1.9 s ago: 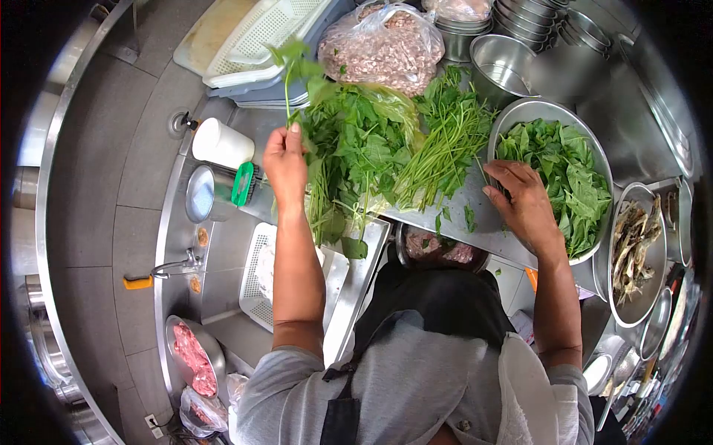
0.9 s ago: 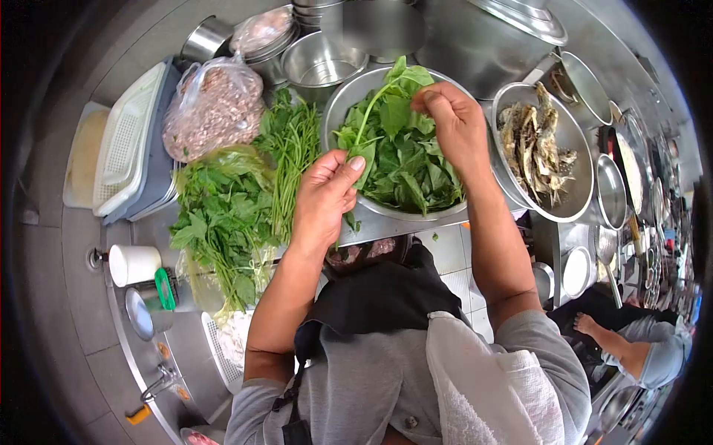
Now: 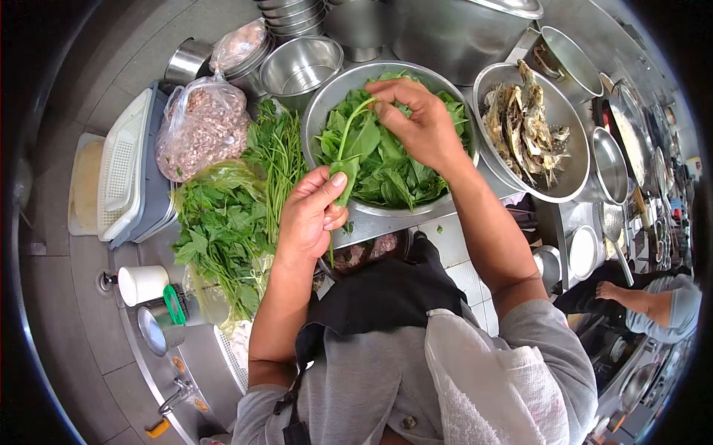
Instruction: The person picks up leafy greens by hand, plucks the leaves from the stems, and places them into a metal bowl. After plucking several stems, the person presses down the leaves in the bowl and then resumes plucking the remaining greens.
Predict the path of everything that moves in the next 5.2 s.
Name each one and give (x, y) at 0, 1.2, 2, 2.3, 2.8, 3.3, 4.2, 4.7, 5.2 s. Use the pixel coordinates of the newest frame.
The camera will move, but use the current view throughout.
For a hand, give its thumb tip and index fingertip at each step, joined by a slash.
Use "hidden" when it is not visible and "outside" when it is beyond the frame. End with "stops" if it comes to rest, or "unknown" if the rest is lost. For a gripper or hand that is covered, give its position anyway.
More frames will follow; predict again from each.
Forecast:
leafy green stem: (345, 139) (278, 148) hidden hidden hidden hidden hidden hidden hidden
small bunch of thin leafy stems: hidden hidden (202, 255) (169, 260) (176, 219) (292, 128) (303, 151) (278, 159) (279, 163)
left hand: (335, 177)/(342, 176) (282, 163)/(270, 158) (219, 268)/(213, 272) (174, 268)/(172, 266) (188, 237)/(196, 229) (279, 157)/(298, 154) (289, 165)/(297, 178) (280, 166)/(286, 171) (274, 171)/(283, 173)
right hand: (384, 106)/(378, 99) (449, 92)/(443, 87) (234, 268)/(219, 267) (244, 263)/(227, 259) (183, 221)/(194, 222) (407, 105)/(414, 105) (340, 139)/(333, 142) (410, 113)/(411, 83) (371, 146)/(367, 145)

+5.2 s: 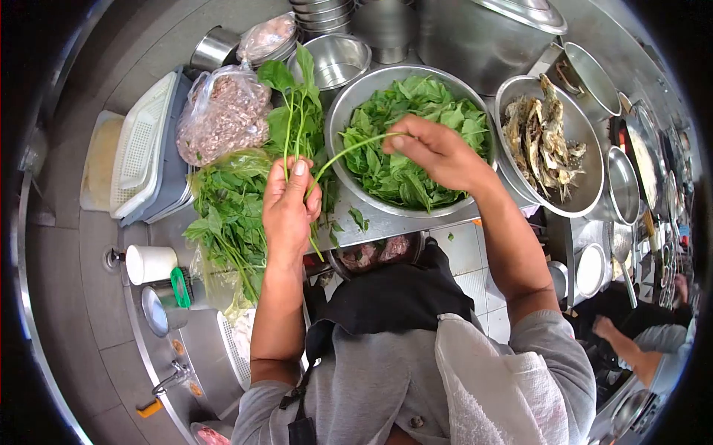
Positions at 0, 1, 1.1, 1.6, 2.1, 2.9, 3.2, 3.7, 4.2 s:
small bunch of thin leafy stems: (305, 154) (340, 176) (342, 176) (353, 164) (350, 168) (359, 184) (362, 182) (360, 177) (367, 184)
left hand: (299, 161)/(308, 164) (326, 186)/(336, 194) (327, 187)/(337, 195) (334, 178)/(344, 187) (335, 179)/(345, 188) (350, 198)/(358, 207) (350, 193)/(359, 203) (349, 186)/(360, 197) (371, 194)/(373, 195)
right hand: (396, 144)/(392, 144) (394, 160)/(375, 149) (397, 166)/(381, 157) (417, 126)/(414, 116) (410, 113)/(396, 93) (402, 114)/(394, 100) (397, 131)/(388, 125) (413, 118)/(408, 110) (393, 181)/(388, 175)

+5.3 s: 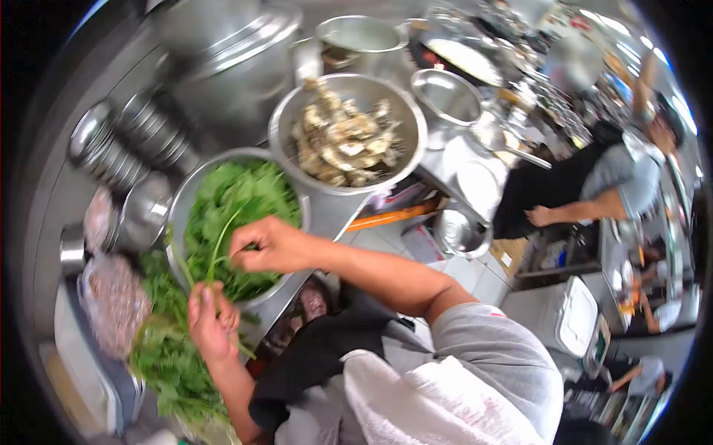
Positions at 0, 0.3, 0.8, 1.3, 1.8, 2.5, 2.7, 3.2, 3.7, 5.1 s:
small bunch of thin leafy stems: (207, 276) (232, 261) hidden hidden hidden hidden hidden hidden hidden hidden
left hand: (201, 289)/(212, 282) (220, 276)/(237, 273) (148, 322)/(141, 318) (184, 320)/(171, 312) (195, 306)/(176, 299) stops
right hand: (240, 262)/(236, 262) (277, 195)/(274, 201) (203, 240)/(191, 217) unknown

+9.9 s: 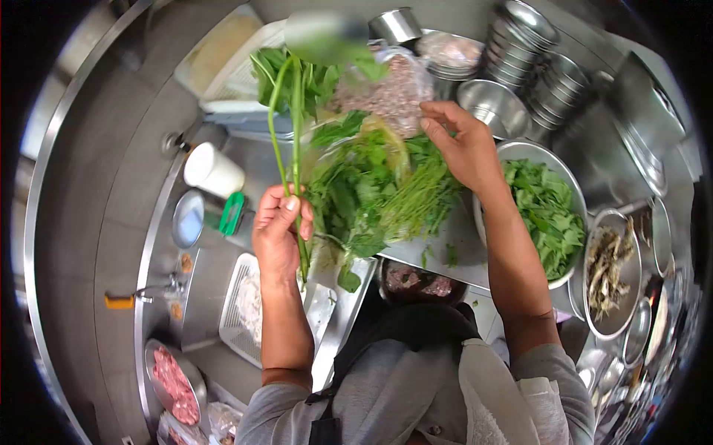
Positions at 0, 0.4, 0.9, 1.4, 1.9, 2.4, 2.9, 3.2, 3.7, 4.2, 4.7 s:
bunch of long thick leafy stems: (289, 139) (449, 157) (477, 171) (448, 158) (446, 154) (480, 167) (485, 188) (456, 180) (470, 185) (468, 188) (476, 191)
left hand: (292, 198)/(298, 189) (403, 210)/(411, 199) (431, 212)/(434, 201) (414, 181)/(415, 184) (421, 187)/(421, 189) (447, 196)/(446, 200) (444, 209)/(442, 206) (428, 206)/(426, 201) (436, 212)/(433, 206) (439, 214)/(434, 208) (441, 218)/(438, 211)
right hand: (425, 126)/(424, 111) (534, 144)/(538, 127) (540, 158)/(543, 146) (539, 191)/(535, 188) (591, 190)/(584, 185) (545, 171)/(535, 165) (558, 195)/(554, 194) (561, 227)/(555, 221) (540, 198)/(533, 189) (545, 198)/(541, 194) (557, 204)/(555, 203)

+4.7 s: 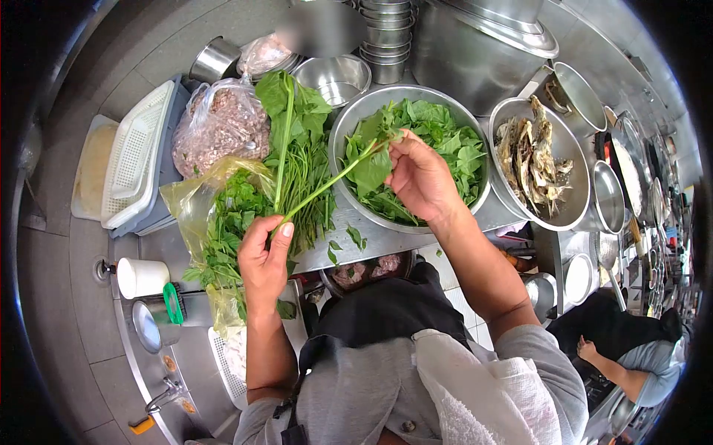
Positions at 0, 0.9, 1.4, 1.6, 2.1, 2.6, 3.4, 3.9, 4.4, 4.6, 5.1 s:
bunch of long thick leafy stems: (299, 186) (307, 179) (291, 171) (268, 179) (261, 193) (258, 204) (239, 174) (253, 175) (246, 162) (239, 163) (276, 181)
left hand: (288, 227)/(284, 222) (292, 223)/(291, 218) (277, 228)/(286, 228) (257, 238)/(273, 242) (242, 262)/(265, 266) (249, 253)/(262, 235) (235, 251)/(249, 233) (239, 256)/(254, 241) (238, 246)/(252, 231) (237, 246)/(251, 232) (246, 246)/(261, 231)
right hand: (397, 140)/(395, 140) (416, 141)/(409, 139) (450, 125)/(445, 118) (423, 116)/(422, 100) (344, 99)/(342, 98) (381, 95)/(371, 97) (369, 113)/(366, 101) (428, 75)/(419, 78) (377, 117)/(376, 105) (357, 116)/(357, 112) (435, 87)/(425, 85)

